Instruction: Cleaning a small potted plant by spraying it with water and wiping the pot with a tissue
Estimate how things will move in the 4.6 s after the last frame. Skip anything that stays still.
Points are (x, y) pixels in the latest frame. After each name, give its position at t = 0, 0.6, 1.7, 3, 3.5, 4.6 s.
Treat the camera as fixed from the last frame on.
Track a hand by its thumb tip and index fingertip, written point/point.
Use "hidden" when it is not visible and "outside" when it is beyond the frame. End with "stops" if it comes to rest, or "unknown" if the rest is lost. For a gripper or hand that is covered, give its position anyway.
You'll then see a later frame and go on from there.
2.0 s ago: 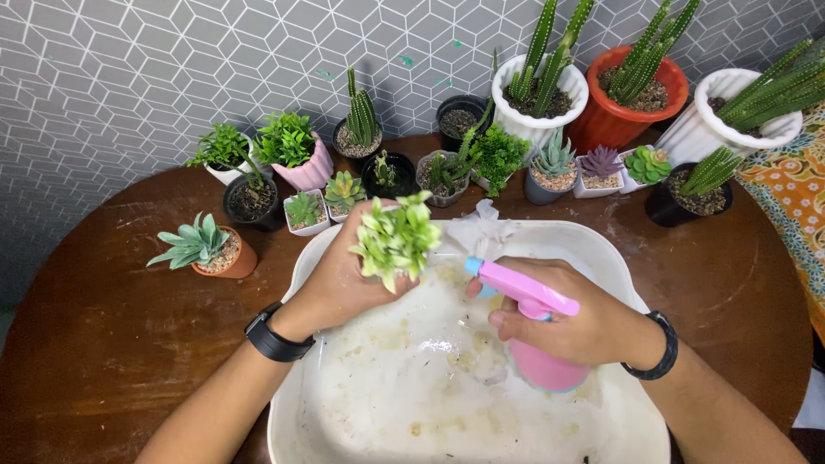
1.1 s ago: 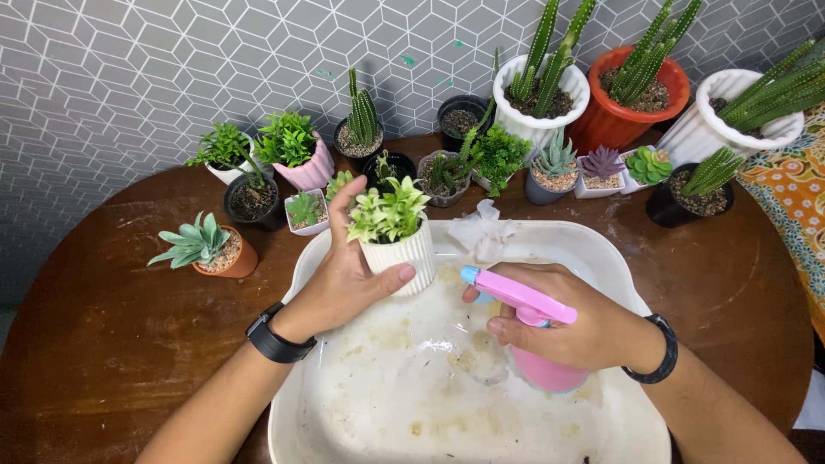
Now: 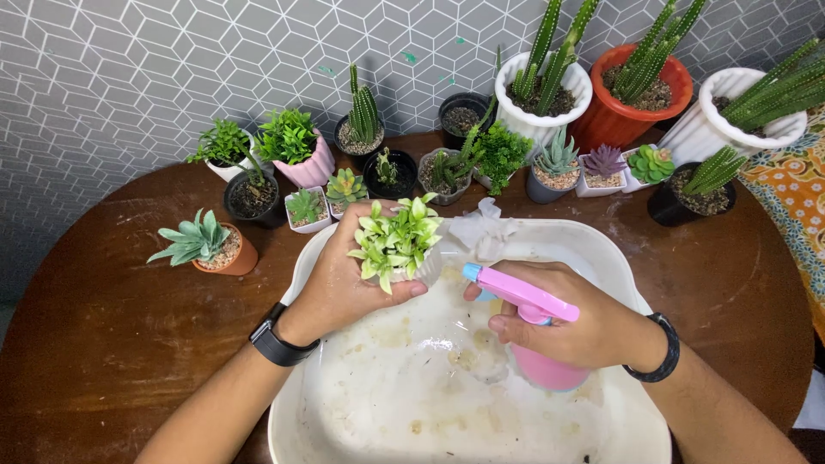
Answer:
small leafy plant in white ribbed pot: (400, 246) (395, 246) (404, 251) (433, 285) (433, 287) (389, 243)
pink spray bottle with blue nozzle: (543, 335) (543, 336) (543, 341) (531, 351) (533, 351) (541, 344)
left hand: (423, 288)/(388, 221) (420, 284)/(375, 227) (426, 296)/(395, 236) (447, 324)/(417, 240) (442, 319)/(409, 260) (382, 247)/(361, 172)
right hand: (488, 317)/(477, 303) (488, 320)/(481, 305) (493, 327)/(484, 318) (480, 341)/(479, 334) (482, 354)/(485, 338) (486, 339)/(466, 316)

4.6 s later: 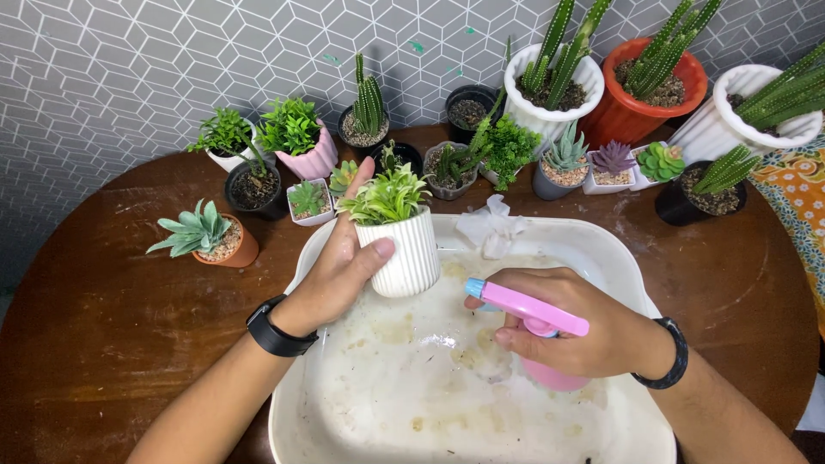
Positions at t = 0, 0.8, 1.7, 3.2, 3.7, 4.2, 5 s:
small leafy plant in white ribbed pot: (393, 236) (381, 220) (399, 218) (400, 227) (413, 249) (420, 265) (417, 243)
pink spray bottle with blue nozzle: (548, 342) (545, 337) (545, 333) (553, 332) (559, 290) (553, 307) (541, 342)
left hand: (386, 240)/(365, 163) (402, 256)/(391, 197) (417, 268)/(393, 193) (423, 273)/(403, 200) (425, 292)/(423, 219) (427, 305)/(429, 227) (428, 274)/(417, 200)
right hand: (491, 336)/(471, 312) (492, 320)/(473, 296) (489, 309)/(494, 297) (498, 309)/(475, 289) (536, 265)/(517, 237) (527, 289)/(504, 261) (504, 334)/(483, 316)

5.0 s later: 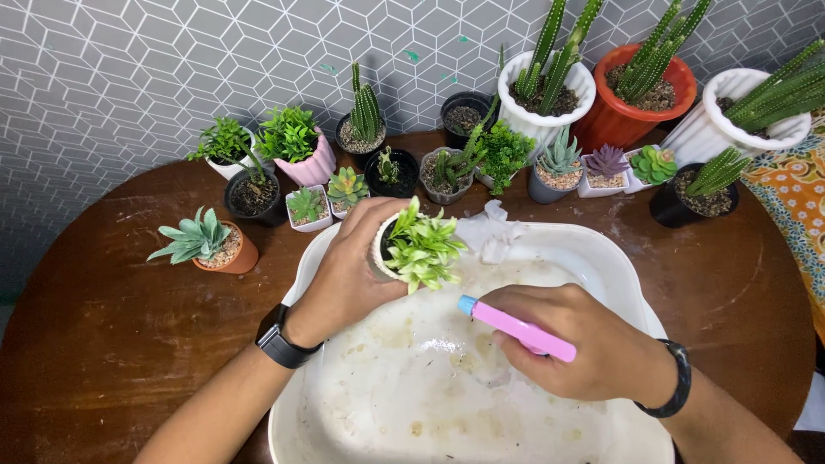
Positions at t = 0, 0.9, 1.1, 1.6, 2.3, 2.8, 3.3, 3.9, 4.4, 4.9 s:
small leafy plant in white ribbed pot: (414, 247) (418, 252) (408, 245) (402, 237) (402, 235) (390, 225) (379, 220) (384, 218) stops
pink spray bottle with blue nozzle: (535, 343) (622, 257) (623, 256) (694, 257) (707, 204) (660, 204) stops
white tissue: (489, 232) (489, 232) (489, 232) (489, 232) (489, 232) (489, 232) (489, 232) (485, 233) (549, 235) (536, 227)
left hand: (425, 278)/(413, 205) (431, 293)/(419, 214) (424, 287)/(415, 208) (418, 276)/(401, 202) (420, 277)/(399, 202) (410, 264)/(387, 193) (401, 256)/(370, 204) (400, 260)/(373, 196) stops
right hand: (500, 335)/(479, 318) (655, 211)/(643, 170) (667, 199)/(646, 160) (731, 214)/(715, 159) (718, 154)/(713, 131) (659, 163)/(652, 132) (678, 241)/(675, 161) (509, 233)/(510, 226) (580, 250)/(597, 254) (582, 179)/(578, 184)

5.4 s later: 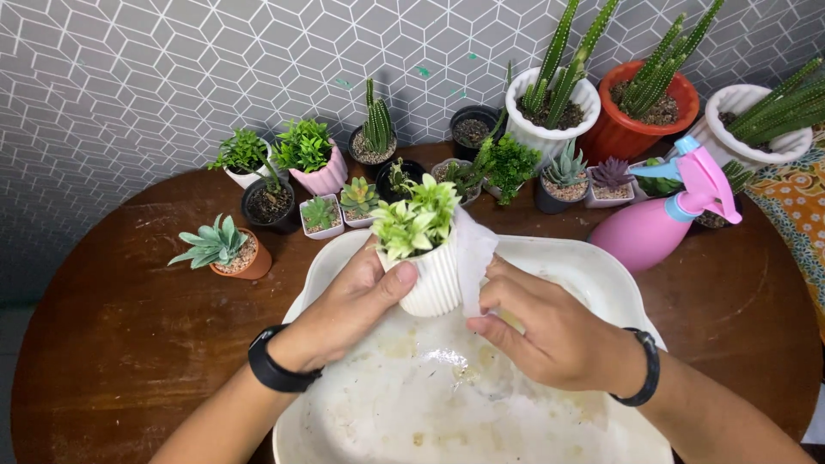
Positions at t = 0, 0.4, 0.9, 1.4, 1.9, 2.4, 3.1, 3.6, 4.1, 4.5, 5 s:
small leafy plant in white ribbed pot: (421, 251) (422, 238) (427, 247) (419, 258) (420, 252) (431, 254) (449, 269) (452, 278) (453, 285) (455, 269) (455, 258)
white tissue: (473, 258) (463, 255) (462, 261) (440, 293) (467, 274) (482, 265) (493, 288) (498, 286) (504, 265) (497, 284) (496, 263)
left hand: (409, 267)/(433, 221) (396, 236)/(431, 208) (427, 277)/(439, 223) (390, 272)/(441, 236) (403, 266)/(440, 230) (435, 280)/(435, 231) (451, 309)/(455, 232) (455, 326)/(464, 246) (448, 323)/(465, 244) (441, 293)/(457, 234) (449, 299)/(461, 244)
right hand: (479, 323)/(491, 322) (470, 333)/(471, 333) (462, 325)/(475, 331) (457, 362)/(463, 359) (477, 353)/(499, 333) (496, 286)/(479, 273) (467, 307)/(482, 197) (473, 331)/(487, 195) (479, 342)/(494, 191) (483, 300)/(516, 181) (465, 317)/(504, 185)

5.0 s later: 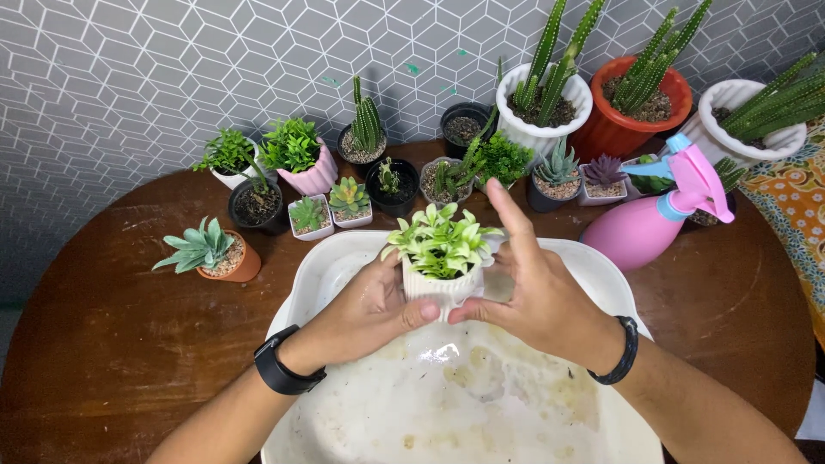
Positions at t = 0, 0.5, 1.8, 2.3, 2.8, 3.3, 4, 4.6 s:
small leafy plant in white ribbed pot: (442, 260) (441, 262) (439, 266) (449, 267) (442, 263) (440, 269) (425, 244) (404, 232)
white tissue: (485, 264) (494, 251) (489, 275) (483, 287) (486, 272) (491, 267) (482, 247) (442, 270)
left hand: (435, 303)/(448, 246) (432, 312)/(437, 233) (424, 300)/(436, 263) (422, 289)/(450, 236) (433, 296)/(440, 244) (437, 317)/(440, 236) (418, 282)/(425, 231) (393, 268)/(413, 229)
right hand: (453, 320)/(492, 184) (455, 324)/(514, 175) (460, 305)/(530, 171) (477, 294)/(524, 179) (454, 307)/(518, 183) (452, 321)/(512, 188) (468, 296)/(518, 178) (435, 378)/(410, 336)

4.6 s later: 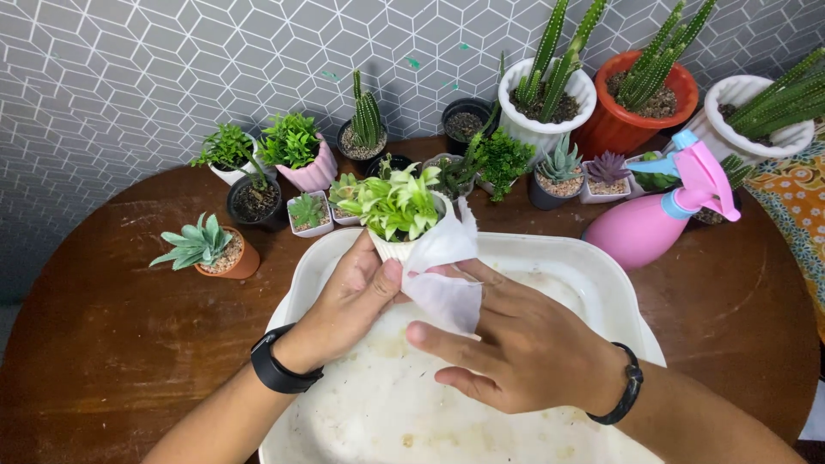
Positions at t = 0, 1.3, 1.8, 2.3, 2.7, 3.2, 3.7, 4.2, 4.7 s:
small leafy plant in white ribbed pot: (406, 228) (419, 249) (415, 245) (421, 241) (420, 257) (412, 260) (409, 261) (415, 263) (410, 259)
white tissue: (445, 267) (481, 259) (493, 262) (496, 277) (498, 283) (478, 315) (461, 314) (465, 319) (489, 287)
left hand: (396, 265)/(416, 225) (445, 303)/(410, 217) (437, 294)/(415, 213) (429, 296)/(423, 213) (445, 331)/(432, 222) (440, 322)/(446, 241) (434, 323)/(444, 265) (450, 325)/(431, 241) (425, 319)/(438, 268)
right hand: (437, 377)/(413, 334) (501, 353)/(523, 194) (474, 374)/(484, 296) (507, 344)/(530, 250) (501, 347)/(526, 251) (481, 409)/(494, 328) (480, 351)/(506, 260) (500, 294)/(493, 298) (520, 245)/(523, 238)

